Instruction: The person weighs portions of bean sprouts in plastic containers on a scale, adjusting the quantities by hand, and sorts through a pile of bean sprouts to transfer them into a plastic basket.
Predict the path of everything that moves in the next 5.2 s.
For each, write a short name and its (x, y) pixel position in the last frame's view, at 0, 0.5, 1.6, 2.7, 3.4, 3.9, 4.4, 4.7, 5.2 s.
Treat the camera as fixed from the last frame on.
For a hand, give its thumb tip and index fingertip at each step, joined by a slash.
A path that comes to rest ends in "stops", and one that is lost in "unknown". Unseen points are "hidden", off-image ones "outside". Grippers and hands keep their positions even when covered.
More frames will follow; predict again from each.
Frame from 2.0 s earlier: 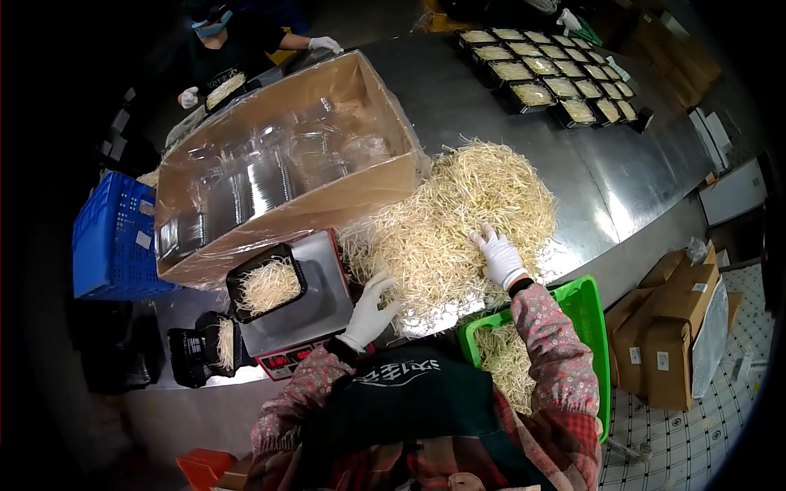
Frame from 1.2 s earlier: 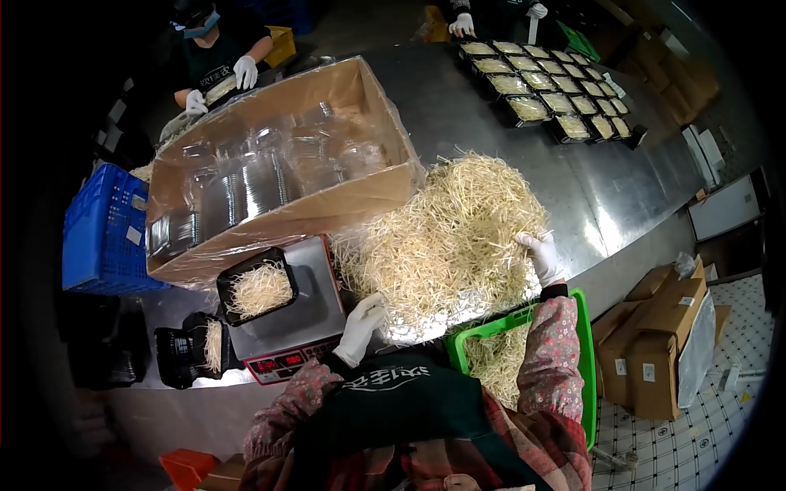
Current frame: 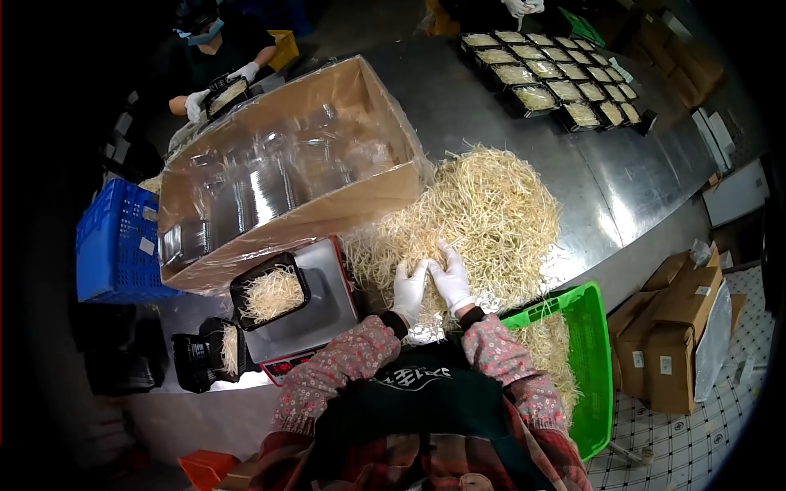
handful of bean sprouts: hidden hidden (428, 253) (439, 256) (418, 245) (422, 238) (298, 274) (298, 285) (289, 298)
left hand: (423, 261)/(415, 256) (402, 271)/(394, 260) (413, 278)/(420, 219) (405, 286)/(417, 250) (401, 320)/(407, 301) (237, 302)/(221, 283) (242, 305)/(239, 287) (271, 300)/(258, 281) (198, 321)/(180, 303)
right hand: (427, 262)/(441, 240) (472, 269)/(476, 248) (448, 280)/(440, 218) (459, 239)/(472, 209) (427, 270)/(437, 234) (432, 258)/(438, 231) (309, 302)/(291, 261) (288, 311)/(276, 288) (345, 260)/(333, 206)

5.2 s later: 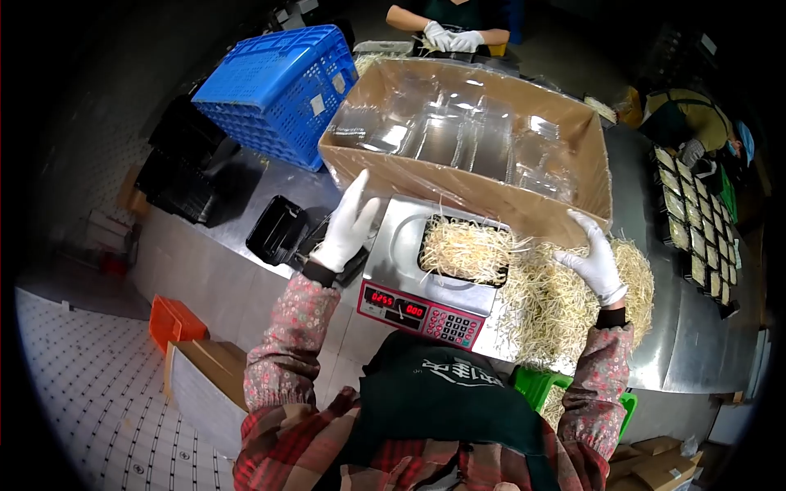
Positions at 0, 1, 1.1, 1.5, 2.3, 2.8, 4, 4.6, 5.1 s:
left hand: (374, 203)/(365, 173) (448, 277)/(446, 208) (420, 283)/(405, 216) (463, 281)/(466, 227) (393, 238)/(390, 211) (436, 285)/(433, 278) (460, 244)/(467, 218) (462, 275)/(466, 242) (414, 259)/(406, 234)
right hand: (557, 256)/(572, 213) (568, 267)/(577, 265) (564, 285)/(573, 271) (461, 267)/(480, 231) (559, 265)/(563, 249) (476, 282)/(476, 278) (544, 316)/(573, 285) (566, 296)/(568, 294) (481, 251)/(482, 229)

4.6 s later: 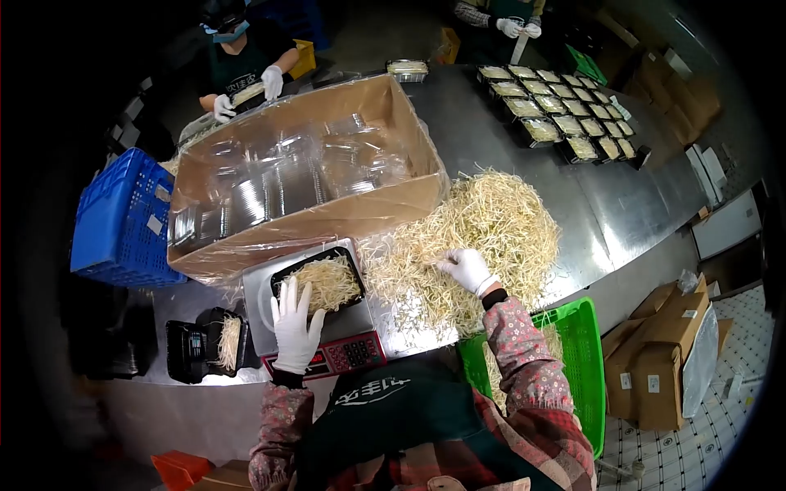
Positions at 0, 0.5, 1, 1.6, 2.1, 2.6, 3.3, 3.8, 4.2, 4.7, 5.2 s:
clear plastic lid: hidden hidden hidden hidden hidden hidden (357, 167) (328, 175) (277, 267) (303, 260) (302, 284)
left hand: (319, 313)/(304, 283) (271, 324)/(255, 307) (285, 338)/(281, 326) (290, 344)/(287, 329) (310, 322)/(307, 315) (321, 310)/(293, 269) (327, 285)/(310, 253) (180, 290)/(223, 270) (206, 278)/(214, 256) (256, 278)/(263, 253) (285, 315)/(268, 285)
right hand: (438, 266)/(441, 262) (315, 286)/(305, 266) (339, 274)/(331, 253) (347, 278)/(331, 260) (342, 273)/(334, 265) (337, 261)/(331, 237) (376, 165)/(377, 147) (364, 143)/(354, 140) (317, 254)/(303, 228) (332, 274)/(324, 263) (348, 261)/(341, 225)

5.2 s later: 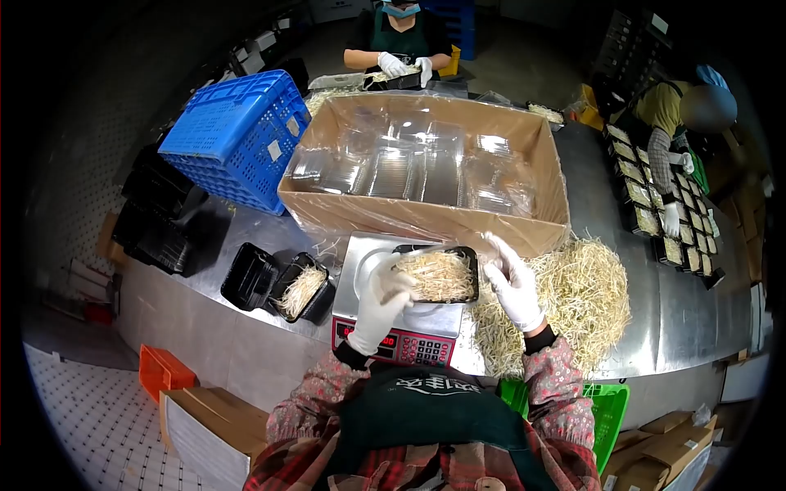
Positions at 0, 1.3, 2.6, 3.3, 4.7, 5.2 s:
black plastic tray of bean sprouts: (435, 274) (434, 281) (419, 286) (652, 280) stops
black plastic tray of bean sprouts: (301, 288) (301, 288) (302, 286) (427, 269) (400, 271) (400, 271)
clear plastic lid: (435, 271) (435, 278) (419, 284) (652, 279) stops
handful of bean sprouts: (435, 275) (435, 282) (419, 286) (652, 279) stops
left hand: (404, 292)/(400, 258) (398, 267)/(398, 266) (308, 310)/(302, 302) (413, 303)/(423, 295) (420, 314)/(427, 306) (442, 333)/(451, 327)
right hand: (487, 269)/(491, 237) (475, 259)/(476, 262) (440, 280)/(439, 271) (657, 289)/(653, 292) (569, 256)/(599, 238) (568, 266)/(584, 250)

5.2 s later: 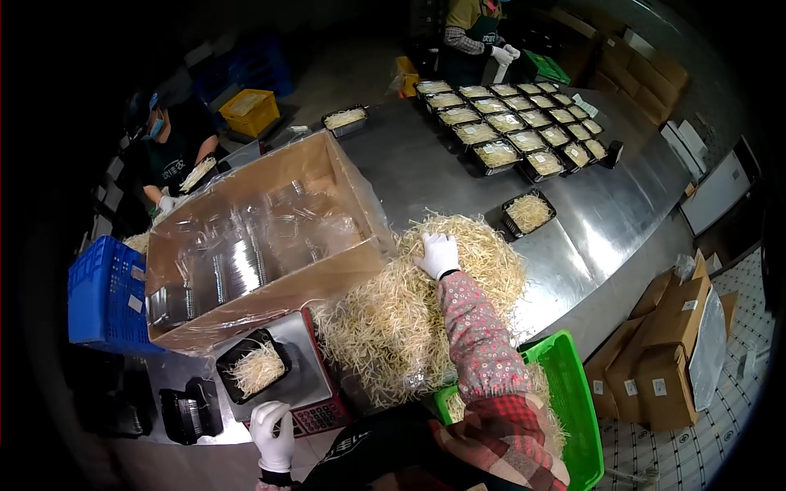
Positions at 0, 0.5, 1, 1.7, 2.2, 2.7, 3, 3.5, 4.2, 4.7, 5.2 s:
left hand: (288, 414)/(286, 409) (304, 414)/(303, 404) (358, 337)/(368, 331) (374, 338)/(374, 328) (383, 331)/(383, 326) (356, 346)/(358, 344) (350, 344)/(353, 344) (343, 347)/(350, 344) (348, 344)/(351, 341) (366, 365)/(356, 349) (354, 358)/(337, 353)
right hand: (415, 262)/(426, 235) (484, 220)/(490, 209) (373, 354)/(377, 313) (431, 319)/(433, 313) (397, 344)/(395, 323) (453, 324)/(453, 309) (461, 320)/(461, 306) (417, 375)/(415, 336) (396, 298)/(411, 279) (418, 301)/(432, 269) (519, 266)/(521, 265)

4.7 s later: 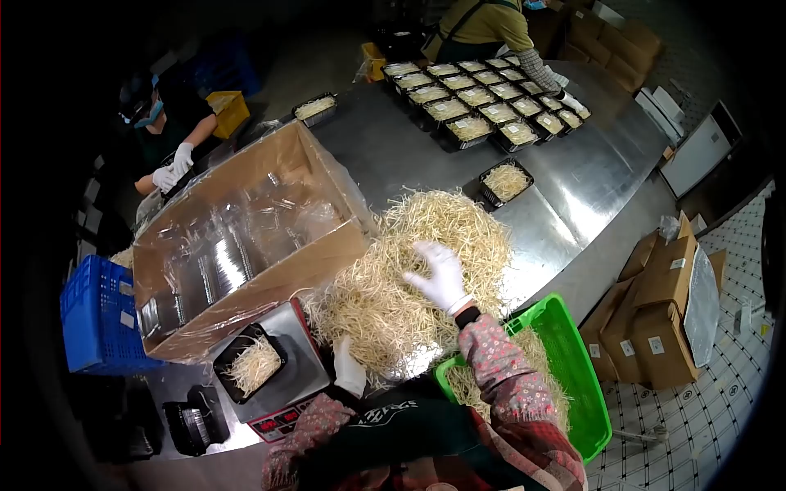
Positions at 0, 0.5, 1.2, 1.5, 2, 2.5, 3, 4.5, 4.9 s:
left hand: (362, 348)/(349, 333) (348, 342)/(331, 340) (342, 347)/(322, 342) (343, 345)/(325, 341) (343, 344)/(327, 338) stops
right hand: (405, 275)/(416, 242) (502, 233)/(503, 233) (451, 219)/(455, 200) (476, 208)/(476, 200) (471, 276)/(467, 267) (481, 285)/(479, 273) (426, 313)/(421, 299) (490, 289)/(488, 277) (498, 279)/(495, 265)

